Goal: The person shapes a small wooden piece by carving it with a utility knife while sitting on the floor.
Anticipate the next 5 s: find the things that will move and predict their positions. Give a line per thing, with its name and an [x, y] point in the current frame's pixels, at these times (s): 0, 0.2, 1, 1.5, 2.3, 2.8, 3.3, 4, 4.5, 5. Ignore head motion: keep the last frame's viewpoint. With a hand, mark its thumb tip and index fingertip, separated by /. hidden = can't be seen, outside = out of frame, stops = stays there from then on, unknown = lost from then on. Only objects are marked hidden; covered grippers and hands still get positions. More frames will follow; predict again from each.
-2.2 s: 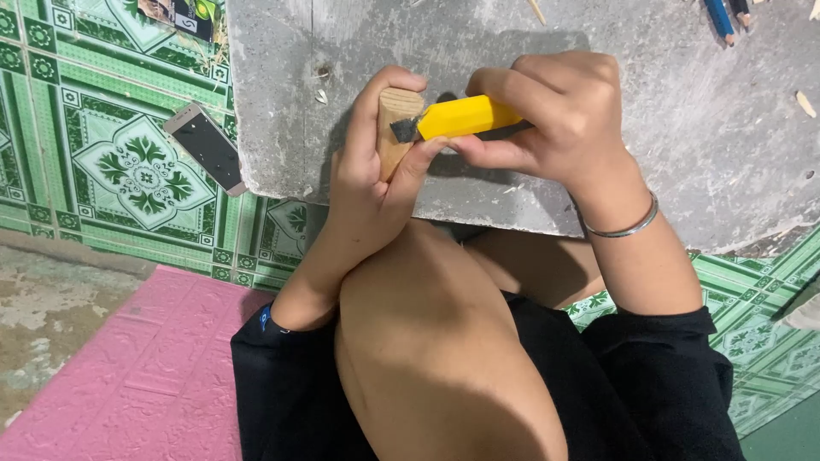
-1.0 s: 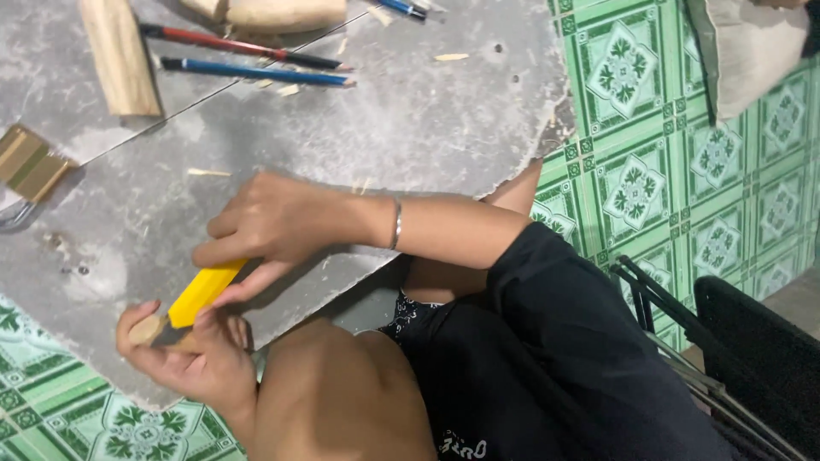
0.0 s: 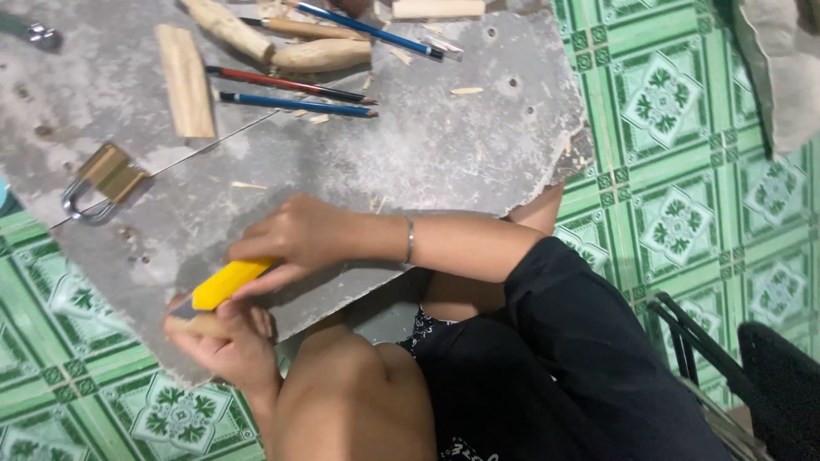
yellow utility knife: [228, 282] [226, 249] [281, 52] [257, 61] [233, 166] [233, 164] [238, 152] stops
small pale wooden stick: [202, 325] [217, 324] [198, 116] [227, 151] [159, 137] [165, 140] [176, 134] [179, 132] [181, 129] [183, 136]
left hand: [222, 303]/[198, 306] [198, 333]/[199, 293] [193, 140]/[163, 138] [224, 133]/[204, 87] [237, 181]/[95, 95] [245, 175]/[119, 102] [245, 170]/[132, 103] [245, 166]/[139, 102] [251, 166]/[140, 103] [243, 158]/[146, 106]
right hand: [243, 287]/[243, 261] [236, 275]/[224, 255] [248, 118]/[225, 47] [262, 86]/[229, 72] [238, 180]/[225, 144] [236, 173]/[222, 143] [241, 163]/[224, 132] stops

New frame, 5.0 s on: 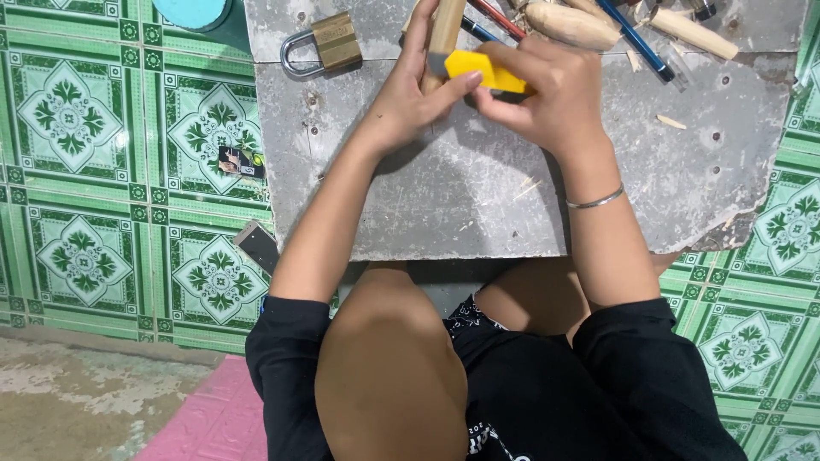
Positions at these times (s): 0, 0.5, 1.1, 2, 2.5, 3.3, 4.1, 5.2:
yellow utility knife: [482, 72] [487, 65] [487, 64] [518, 34] [499, 52] [487, 68] [483, 71] [509, 38]
small pale wooden stick: [445, 36] [447, 36] [446, 42] [446, 49] [437, 61] [447, 39] [444, 36] [446, 45]
left hand: [473, 81]/outside [475, 79]/outside [476, 79]/[449, 1] [479, 66]/[460, 3] [426, 35]/outside [473, 86]/outside [477, 89]/outside [480, 75]/outside
right hand: [476, 80]/[485, 48] [480, 80]/[492, 40] [475, 76]/[489, 38] [506, 42]/[519, 14] [485, 67]/[499, 34] [481, 83]/[491, 46] [476, 84]/[485, 50] [496, 50]/[509, 5]

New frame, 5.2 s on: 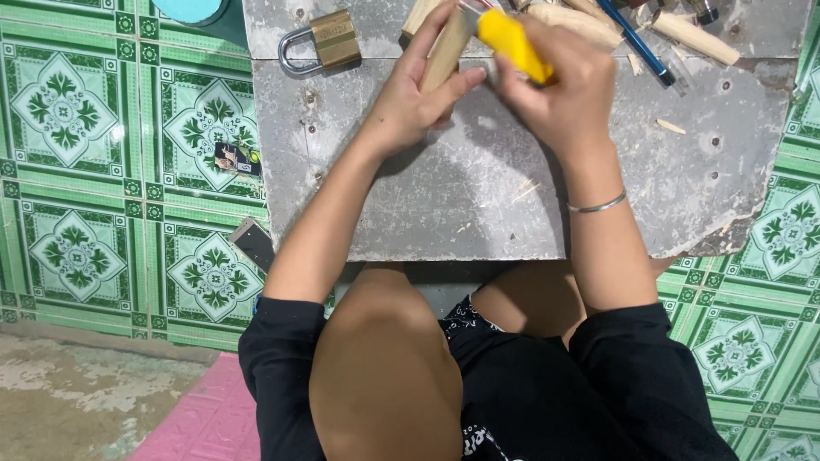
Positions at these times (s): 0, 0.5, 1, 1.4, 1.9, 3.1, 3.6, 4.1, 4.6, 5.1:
yellow utility knife: [511, 44] [486, 74] [489, 72] [486, 72] [488, 71] [501, 51] [480, 84] [494, 58] [485, 75] [485, 82]
small pale wooden stick: [447, 49] [447, 39] [444, 46] [443, 44] [441, 47] [434, 59] [445, 36] [440, 38] [443, 36] [446, 34]
left hand: [481, 79]/outside [476, 95]/outside [474, 90]/[444, 1] [473, 84]/outside [475, 85]/[449, 1] [423, 36]/[457, 3] [473, 91]/outside [473, 67]/outside [473, 82]/outside [475, 87]/outside
right hand: [498, 55]/[511, 11] [479, 87]/[489, 55] [481, 86]/[492, 51] [477, 81]/[490, 50] [478, 82]/[491, 48] [486, 62]/[502, 32] [475, 101]/[482, 67] [477, 72]/[498, 31] [476, 89]/[485, 56] [479, 97]/[488, 62]

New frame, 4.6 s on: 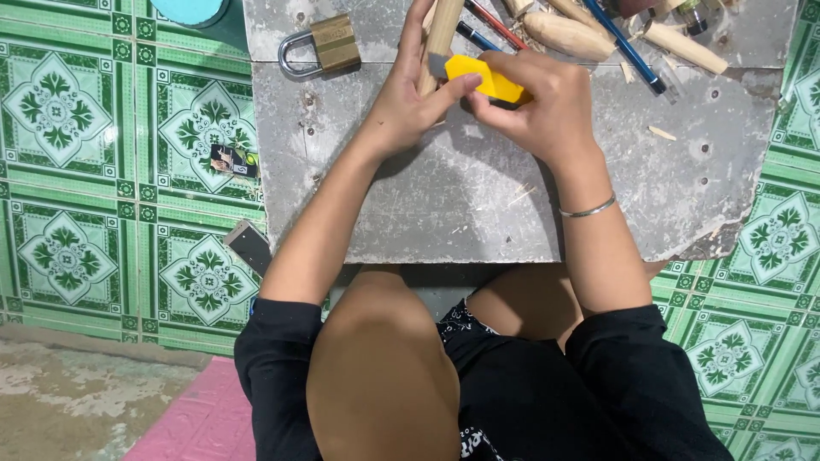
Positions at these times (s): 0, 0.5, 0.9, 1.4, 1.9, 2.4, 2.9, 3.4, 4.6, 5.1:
yellow utility knife: [482, 77] [482, 84] [481, 77] [480, 84] [500, 56] [482, 82] [486, 73] [484, 82] [495, 61] [484, 78]
small pale wooden stick: [441, 38] [443, 37] [437, 42] [440, 36] [432, 54] [440, 43] [447, 45] [454, 36] [441, 48] [447, 39]
left hand: [470, 84]/outside [472, 89]/outside [473, 85]/outside [471, 89]/outside [414, 29]/[439, 0] [476, 98]/outside [475, 80]/[450, 4] [474, 92]/[452, 0] [477, 82]/[445, 2] [473, 84]/[444, 3]
right hand: [474, 91]/[483, 58] [476, 99]/[485, 64] [476, 93]/[484, 55] [473, 99]/[485, 65] [485, 68]/[500, 36] [478, 102]/[485, 60] [477, 86]/[492, 51] [478, 99]/[490, 62] [485, 73]/[497, 35] [474, 85]/[485, 56]

